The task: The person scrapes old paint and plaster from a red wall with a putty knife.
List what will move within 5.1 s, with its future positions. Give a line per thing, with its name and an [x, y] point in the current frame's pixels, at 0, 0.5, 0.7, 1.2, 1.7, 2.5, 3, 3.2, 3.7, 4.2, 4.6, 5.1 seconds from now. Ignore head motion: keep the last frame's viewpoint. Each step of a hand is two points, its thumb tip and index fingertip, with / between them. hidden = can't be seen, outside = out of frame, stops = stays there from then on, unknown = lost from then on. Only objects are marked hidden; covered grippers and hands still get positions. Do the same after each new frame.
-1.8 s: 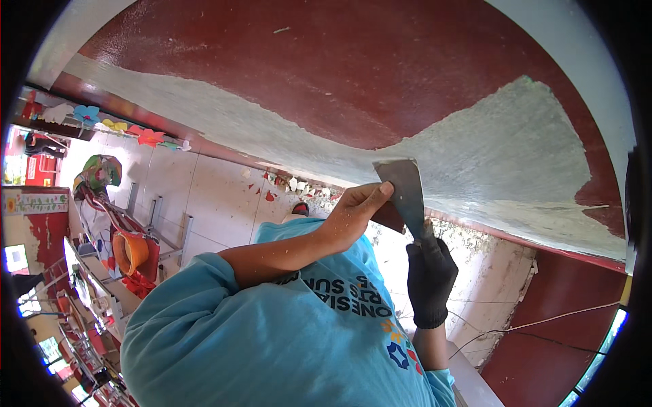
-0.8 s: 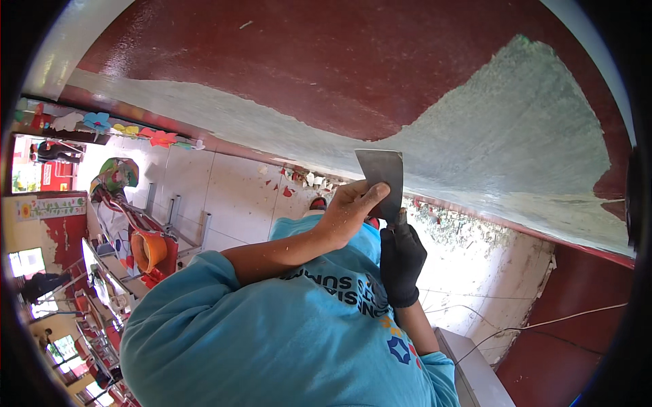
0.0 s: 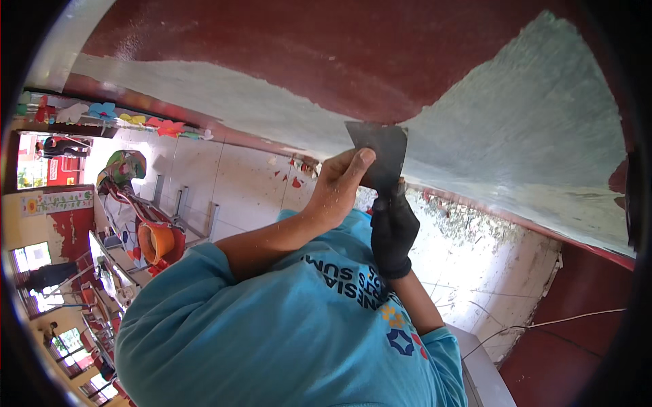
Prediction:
metal putty knife: [384, 167] [384, 170] [391, 166] [395, 176] [416, 172] [422, 174] [429, 169] [439, 179] [431, 170] [437, 171] [437, 168] [414, 173]
dark red sandpaper piece: [367, 181] [368, 184] [373, 181] [378, 189] [395, 184] [405, 190] [408, 183] [422, 195] [411, 185] [419, 184] [418, 184] [394, 184]
left hand: [369, 153]/[381, 171] [369, 158]/[375, 179] [375, 151]/[380, 176] [384, 155]/[377, 179] [394, 145]/[405, 176] [409, 151]/[405, 182] [414, 138]/[418, 169] [417, 148]/[430, 168] [411, 148]/[427, 171] [411, 146]/[436, 160] [409, 141]/[432, 160] [395, 150]/[400, 172]
right hand: [381, 201]/[385, 185] [379, 206]/[390, 184] [385, 204]/[398, 180] [389, 206]/[405, 184] [407, 217]/[424, 191] [422, 219]/[437, 193] [426, 221]/[443, 194] [435, 220]/[449, 198] [428, 222]/[448, 194] [440, 231]/[457, 192] [441, 232]/[458, 196] [405, 214]/[424, 185]

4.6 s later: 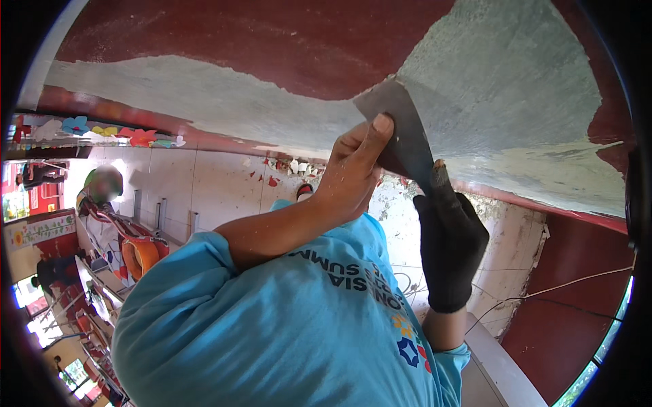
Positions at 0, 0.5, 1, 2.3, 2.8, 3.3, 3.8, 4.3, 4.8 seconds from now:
metal putty knife: [410, 142] [387, 151] [378, 147] [413, 163] [424, 146] [452, 154] [464, 152] [494, 165] [481, 152]
dark red sandpaper piece: [392, 160] [367, 163] [358, 163] [397, 175] [402, 164] [423, 178] [428, 171] [455, 185] [440, 167]
left hand: [377, 118]/[403, 135] [365, 129]/[373, 151] [355, 120]/[367, 141] [387, 142]/[405, 155] [399, 129]/[416, 145] [433, 137]/[443, 156] [437, 125]/[453, 160] [460, 127]/[474, 158] [442, 120]/[465, 156]
right hand: [422, 206]/[434, 167] [383, 194]/[399, 163] [379, 190]/[391, 158] [420, 217]/[435, 190] [434, 208]/[439, 186] [463, 206]/[461, 194] [478, 213]/[475, 201] [494, 219]/[494, 201] [485, 217]/[489, 194]

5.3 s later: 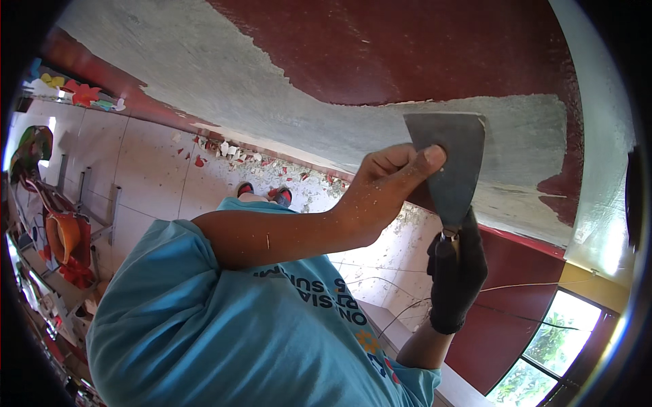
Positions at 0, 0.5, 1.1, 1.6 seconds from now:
metal putty knife: [452, 185] [471, 191] [463, 180] [471, 174]
dark red sandpaper piece: [422, 195] [442, 205] [442, 197] [443, 189]
left hand: [436, 152]/[445, 181] [456, 161]/[453, 195] unknown
right hand: [438, 243]/[453, 213] [454, 249]/[461, 240] [454, 247]/[459, 238] [458, 247]/[470, 231]

